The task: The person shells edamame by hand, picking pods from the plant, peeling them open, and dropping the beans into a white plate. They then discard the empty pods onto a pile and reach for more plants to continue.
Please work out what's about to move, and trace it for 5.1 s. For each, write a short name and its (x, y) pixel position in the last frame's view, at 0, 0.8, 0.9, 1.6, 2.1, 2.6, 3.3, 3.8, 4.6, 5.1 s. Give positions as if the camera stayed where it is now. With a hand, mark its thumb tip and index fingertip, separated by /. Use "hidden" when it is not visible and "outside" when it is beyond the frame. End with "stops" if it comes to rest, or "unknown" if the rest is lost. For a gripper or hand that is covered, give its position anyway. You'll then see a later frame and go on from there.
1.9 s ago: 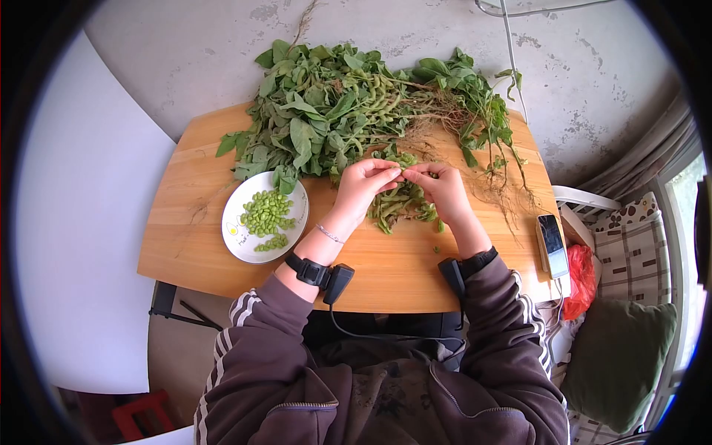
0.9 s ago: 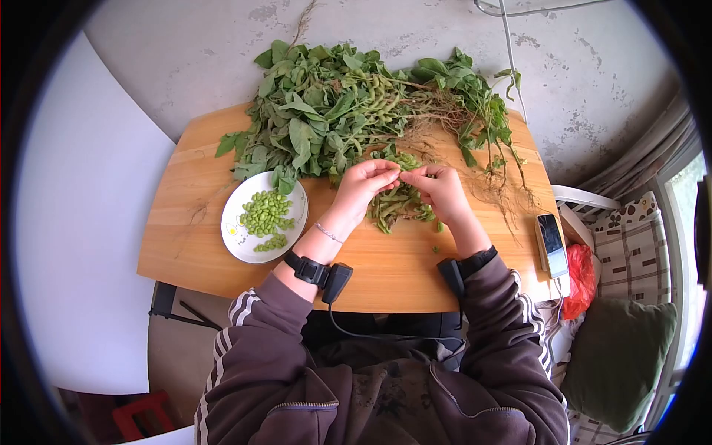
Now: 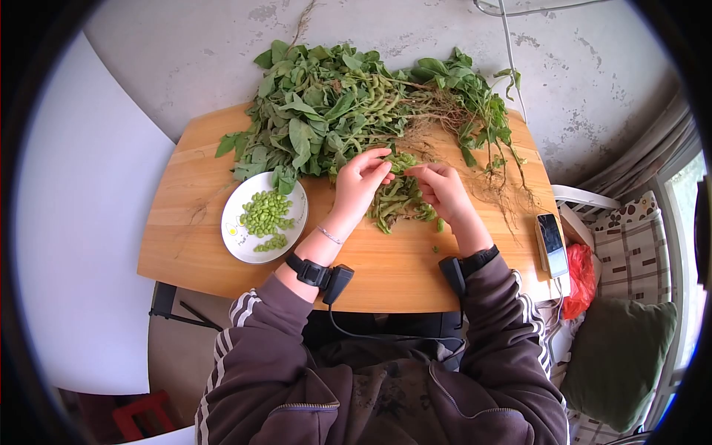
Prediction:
handful of shelled beans: hidden (433, 173) (430, 172) (394, 169) (355, 180) hidden hidden hidden hidden hidden
edamame stalk with pods: hidden hidden hidden hidden hidden (380, 82) (380, 82) (385, 77) (376, 47) hidden
left hand: (388, 164)/(391, 158) (390, 135)/(406, 129) (384, 127)/(403, 119) (373, 153)/(386, 145) (347, 156)/(343, 168) (270, 178)/(267, 193) (356, 144)/(351, 142) (393, 166)/(394, 139) (368, 159)/(354, 131) (356, 156)/(338, 127)
right hand: (417, 168)/(412, 174) (438, 150)/(431, 157) (440, 148)/(431, 152) (413, 123)/(374, 133) (448, 128)/(421, 117) (442, 140)/(422, 135) (426, 152)/(430, 139) (424, 104)/(425, 89) (422, 68)/(424, 66) (410, 116)/(406, 107)

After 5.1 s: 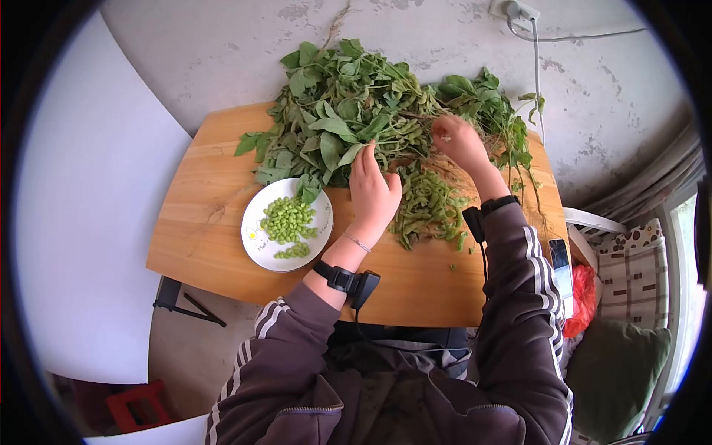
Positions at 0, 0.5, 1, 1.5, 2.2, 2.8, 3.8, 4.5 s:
leafy edamame plant: (384, 131) (388, 132) (386, 99) (415, 61) (465, 59) (437, 98) (407, 132) (412, 133)
left hand: (386, 173)/(371, 142) (384, 173)/(367, 141) (388, 174)/(374, 142) (395, 179)/(383, 152) (457, 154)/(468, 131) (426, 150)/(429, 147) (420, 166)/(417, 164) (425, 166)/(419, 169)
right hand: (439, 136)/(436, 127) (444, 142)/(444, 135) (446, 116)/(449, 114) (474, 96)/(470, 97) (485, 105)/(473, 102) (472, 152)/(472, 145) (445, 185)/(453, 183) (451, 181)/(457, 180)

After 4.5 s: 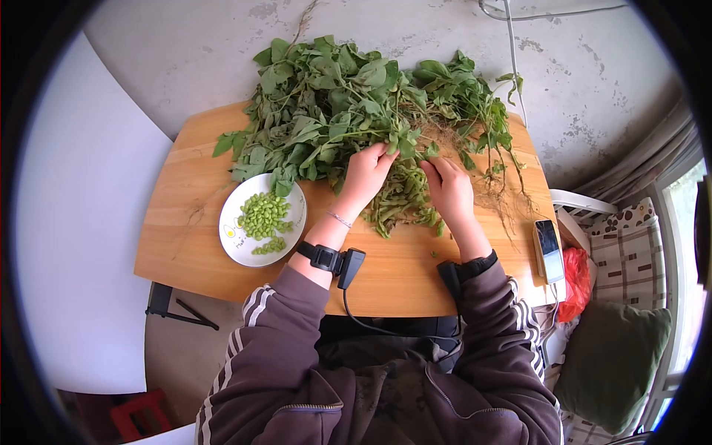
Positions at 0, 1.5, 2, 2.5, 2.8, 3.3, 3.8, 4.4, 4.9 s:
leafy edamame plant: (378, 117) (369, 122) (367, 126) (368, 128) (370, 127) (373, 123) stops
left hand: (396, 151)/(392, 154) (375, 143)/(384, 143) (378, 149)/(387, 155) (381, 146)/(391, 155) stops
right hand: (425, 164)/(431, 163) (435, 157)/(439, 166) (434, 159)/(438, 164) (438, 157)/(443, 163) stops

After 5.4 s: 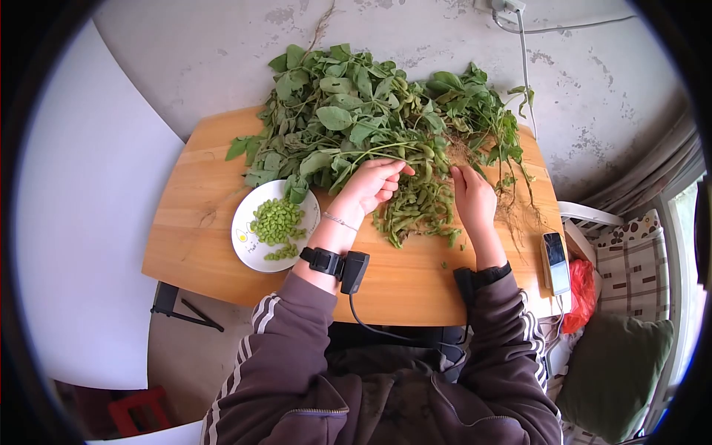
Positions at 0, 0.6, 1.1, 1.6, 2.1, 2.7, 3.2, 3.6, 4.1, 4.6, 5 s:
leafy edamame plant: (387, 135) (385, 129) (389, 127) (394, 126) (396, 126) (438, 106) (393, 126) (384, 133) (376, 142) (376, 141) (383, 135)
handful of edamame pods: (386, 174) (386, 168) (387, 169) (388, 170) (387, 170) (394, 173) (401, 175) (406, 177) (400, 184) (398, 183) (396, 179)
left hand: (401, 163)/(409, 172) (392, 145)/(399, 165) (399, 155)/(403, 168) (396, 148)/(406, 164) (388, 147)/(400, 161) (365, 143)/(381, 152) (415, 159)/(412, 157) (414, 162)/(413, 167) (405, 162)/(419, 170) (412, 164)/(419, 176) (416, 163)/(412, 169)
right hand: (453, 169)/(459, 176) (450, 169)/(450, 174) (451, 169)/(453, 173) (455, 167)/(458, 170) (458, 166)/(462, 175) (477, 160)/(475, 168) (449, 168)/(449, 174) (436, 176)/(443, 179) (433, 180)/(441, 181) (435, 178)/(442, 180) (444, 172)/(453, 174)

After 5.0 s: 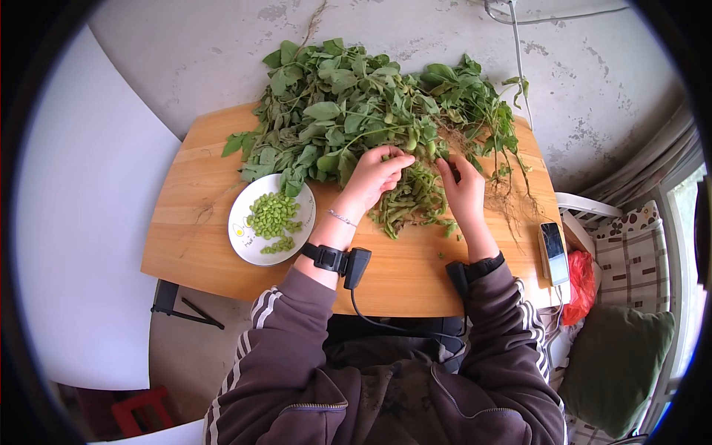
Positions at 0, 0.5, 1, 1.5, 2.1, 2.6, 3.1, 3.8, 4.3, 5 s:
left hand: (409, 153)/(405, 159) (394, 142)/(394, 153) (387, 144)/(388, 152) (395, 153)/(399, 159) (397, 156)/(388, 165) (397, 156)/(390, 164) (398, 148)/(402, 164) (410, 158)/(399, 154) (430, 168)/(425, 157) (421, 160)/(410, 158)

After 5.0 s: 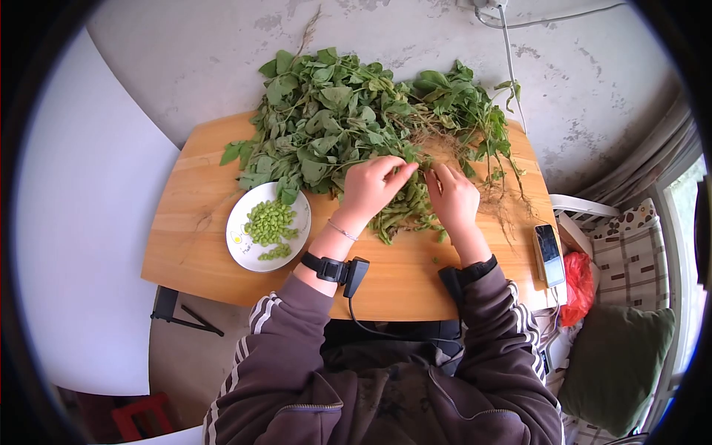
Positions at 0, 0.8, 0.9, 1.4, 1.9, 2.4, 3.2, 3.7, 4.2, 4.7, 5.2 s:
leafy edamame plant: (367, 138) (360, 142) (358, 142) (345, 139) (351, 135) (353, 133) (344, 136) (352, 138) (361, 128) (361, 134) (357, 135)
small leaf sprig: hidden (443, 171) (442, 172) (453, 165) (455, 157) (422, 157) hidden hidden hidden hidden hidden
left hand: (413, 167)/(402, 165) (413, 176)/(422, 156) (411, 175)/(420, 157) (399, 169)/(414, 157) (410, 156)/(395, 180) (404, 147)/(406, 172) (388, 142)/(398, 159) (411, 149)/(397, 164) (374, 138)/(369, 143) (393, 149)/(394, 153) (383, 149)/(388, 164)
right hand: (431, 170)/(435, 168) (441, 176)/(445, 156) (438, 182)/(441, 161) (434, 168)/(432, 158) (438, 160)/(430, 154) (421, 166)/(411, 167) (460, 120)/(469, 114) (417, 174)/(421, 167) (438, 163)/(441, 158) (437, 167)/(441, 162) (434, 167)/(441, 167)

